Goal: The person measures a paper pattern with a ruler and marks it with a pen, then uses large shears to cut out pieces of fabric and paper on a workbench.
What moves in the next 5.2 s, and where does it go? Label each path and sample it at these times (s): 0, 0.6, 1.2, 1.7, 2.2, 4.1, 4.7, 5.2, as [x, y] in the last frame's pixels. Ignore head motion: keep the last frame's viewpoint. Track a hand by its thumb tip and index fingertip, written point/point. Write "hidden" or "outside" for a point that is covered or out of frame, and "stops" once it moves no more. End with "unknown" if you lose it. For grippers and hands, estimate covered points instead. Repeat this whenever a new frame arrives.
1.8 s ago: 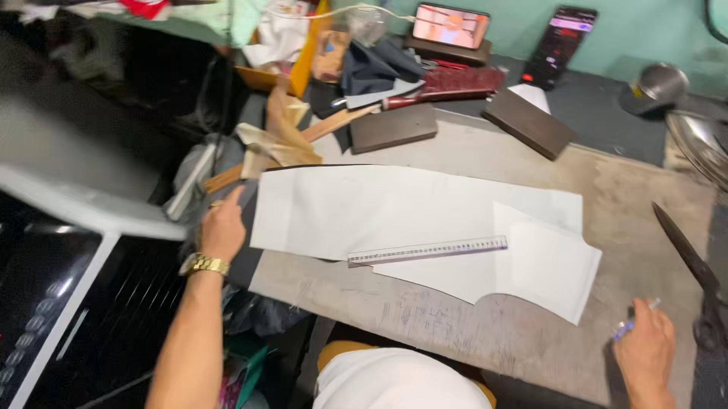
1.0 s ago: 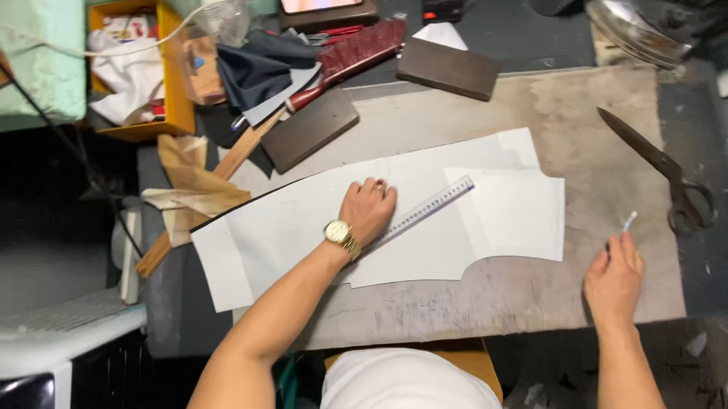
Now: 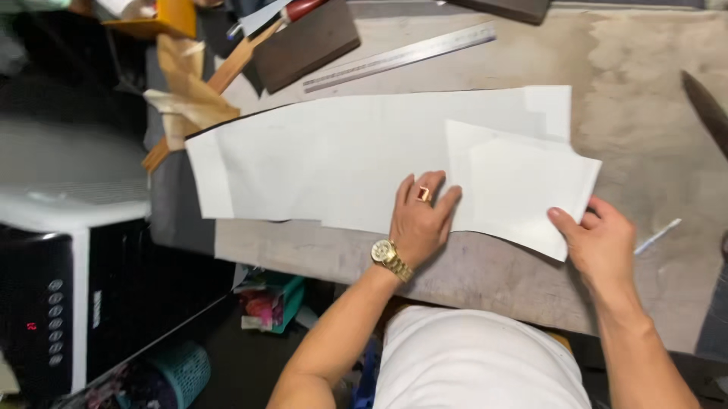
white paper pattern: [392, 165] [415, 183] [444, 183] [435, 191] [279, 61] [436, 179] [413, 186] [410, 198]
large dark tailor's shears: [710, 114] [710, 114] [710, 114] [710, 114] [710, 114] hidden hidden outside
left hand: [448, 199]/[454, 184] [278, 164]/[277, 156] [279, 213]/[288, 181] [396, 323]/[373, 119] unknown
right hand: [553, 212]/[572, 198] [585, 236]/[610, 226] outside outside [518, 241]/[510, 215] [615, 231]/[622, 221] [565, 242]/[578, 229] outside

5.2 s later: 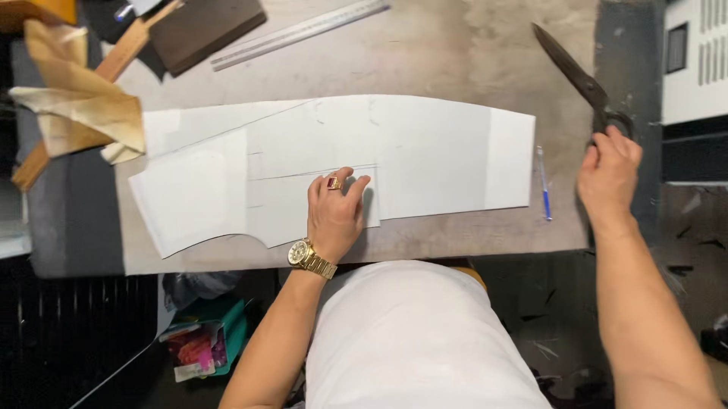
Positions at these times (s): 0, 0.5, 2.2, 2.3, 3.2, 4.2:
white paper pattern: [339, 161] [348, 158] [307, 161] [316, 162] [328, 155] [328, 155]
large dark tailor's shears: [594, 95] [602, 108] hidden [469, 269] [391, 291] [385, 281]
left hand: [351, 198]/[365, 180] [453, 191]/[455, 195] [208, 199]/[212, 190] [200, 205]/[206, 192] [356, 218]/[361, 219] [356, 220]/[366, 220]

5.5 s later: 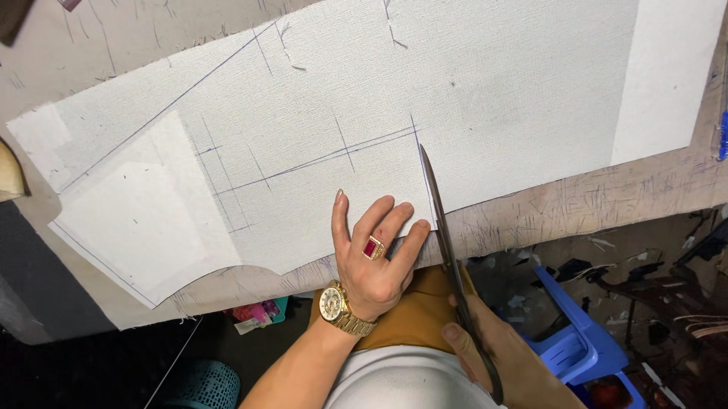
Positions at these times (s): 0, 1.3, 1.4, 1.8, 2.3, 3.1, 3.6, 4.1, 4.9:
large dark tailor's shears: [450, 268] [447, 254] [447, 257] [441, 240] [442, 239] [442, 224] [440, 226] [485, 321] [467, 309]
left hand: [411, 230]/[423, 226] [412, 233]/[422, 227] [411, 230]/[422, 228] [409, 233]/[422, 228] [410, 231]/[420, 229] [410, 234]/[422, 227] [409, 232]/[421, 229] [383, 214]/[379, 209] [402, 220]/[410, 225]
right hand: [444, 326]/[440, 290] [441, 317]/[436, 307] [441, 315]/[437, 311] [433, 298]/[424, 288] [433, 296]/[430, 294] [431, 285]/[430, 288] [431, 285]/[427, 285] [500, 386]/[480, 377] [475, 374]/[454, 348]

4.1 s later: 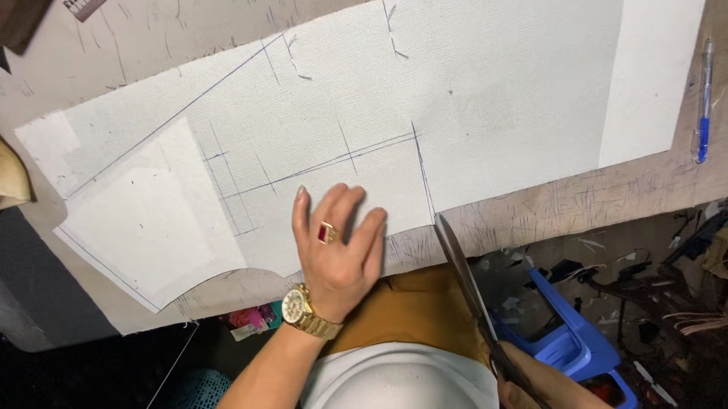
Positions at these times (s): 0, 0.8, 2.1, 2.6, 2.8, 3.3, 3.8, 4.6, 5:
large dark tailor's shears: [482, 320] [464, 309] [452, 293] [450, 286] [449, 282] [449, 283] [447, 271] [445, 261] [443, 255]
left hand: [385, 217]/[380, 212] [403, 222]/[411, 227] [414, 224]/[417, 228] [412, 225]/[416, 229] [411, 227]/[418, 229] [413, 227]/[416, 229] stops
right hand: [498, 383]/[478, 375] [473, 372]/[453, 348] [445, 346]/[444, 333] [440, 341]/[446, 354] [440, 342]/[449, 354] [440, 342]/[440, 335] [434, 328]/[430, 327] [430, 317]/[435, 327] [429, 313]/[426, 314]

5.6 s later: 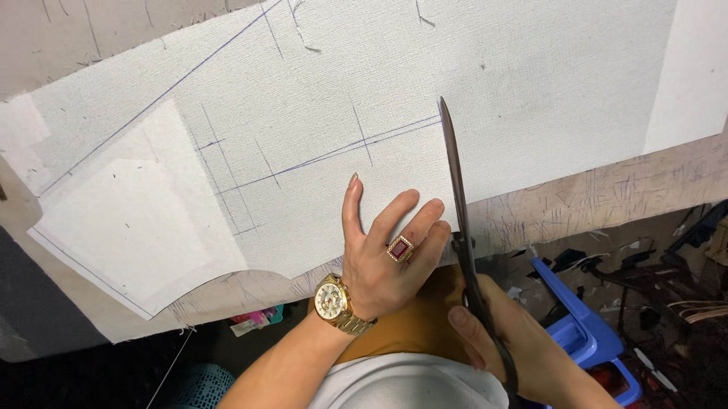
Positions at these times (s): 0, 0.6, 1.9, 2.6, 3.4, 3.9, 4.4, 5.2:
large dark tailor's shears: [463, 242] [463, 239] [552, 290] [563, 226] [598, 62] [590, 60] [594, 60] [597, 58]
left hand: [436, 224]/[440, 227] [436, 226]/[440, 228] [484, 293]/[483, 294] [412, 227]/[422, 219] [398, 215]/[403, 209] [401, 209]/[404, 205] [405, 207]/[405, 203] [409, 206]/[406, 203]
right hand: [452, 311]/[448, 307] [450, 304]/[451, 312] [571, 361]/[537, 347] [636, 286]/[578, 270] outside/[656, 71] outside/[641, 76] outside/[650, 69] outside/[659, 72]

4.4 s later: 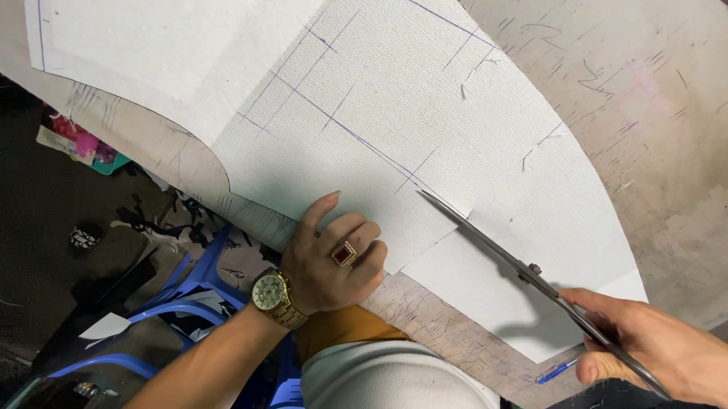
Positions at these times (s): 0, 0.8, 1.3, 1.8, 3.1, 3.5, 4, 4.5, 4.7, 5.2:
large dark tailor's shears: [528, 274] [529, 274] [531, 275] [519, 261] [512, 251] [510, 250] [500, 236] [503, 236] [503, 233] [495, 231]
left hand: [374, 247]/[378, 246] [375, 248]/[378, 245] [372, 248]/[377, 245] [377, 244]/[375, 245] [365, 244]/[368, 251] [363, 247]/[367, 251] [357, 243]/[365, 248] [352, 239]/[364, 245] [354, 240]/[364, 245] [359, 243]/[367, 247]
right hand: [568, 361]/[538, 305] [560, 358]/[540, 311] [564, 367]/[541, 310] [552, 350]/[531, 302] [536, 340]/[526, 298] [537, 338]/[522, 300] [530, 330]/[516, 279] [540, 342]/[519, 299] [555, 339]/[515, 294] [521, 321]/[518, 288]

